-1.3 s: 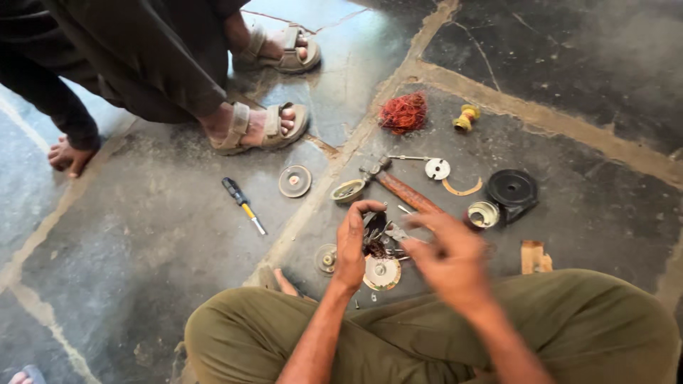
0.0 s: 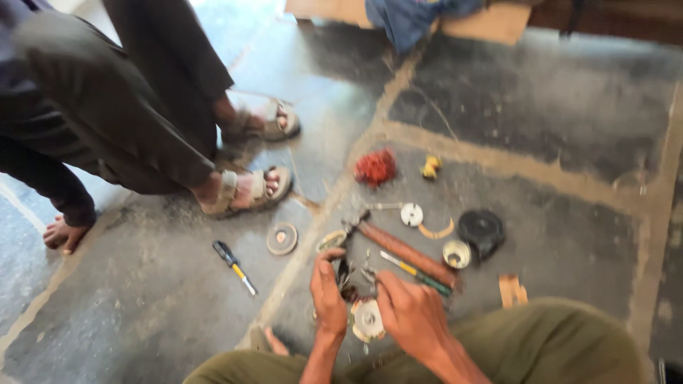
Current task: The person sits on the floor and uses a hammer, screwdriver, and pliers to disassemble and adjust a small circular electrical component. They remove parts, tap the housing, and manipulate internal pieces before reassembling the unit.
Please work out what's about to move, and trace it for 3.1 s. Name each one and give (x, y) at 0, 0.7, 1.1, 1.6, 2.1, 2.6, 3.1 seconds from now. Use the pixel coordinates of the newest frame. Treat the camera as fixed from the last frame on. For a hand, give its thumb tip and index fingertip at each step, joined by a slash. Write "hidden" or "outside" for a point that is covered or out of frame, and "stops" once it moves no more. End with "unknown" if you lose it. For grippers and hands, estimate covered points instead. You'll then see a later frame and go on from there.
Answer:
black round component housing: (340, 273) (340, 272) (352, 284) (359, 282) (364, 283) (352, 284) (349, 281)
small dark copper wire coil: (349, 293) (348, 299) (356, 307) (364, 313) (364, 315) (361, 319) (354, 312)
left hand: (321, 262)/(339, 254) (314, 259)/(343, 253) (335, 268)/(359, 265) (333, 265)/(362, 263) (340, 267)/(368, 266) (320, 266)/(357, 267) (318, 265)/(353, 262)
right hand: (382, 287)/(383, 280) (432, 272)/(432, 236) (368, 299)/(360, 279) (380, 282)/(384, 274) (391, 283)/(395, 277) (388, 293)/(391, 296) (375, 310)/(364, 297)

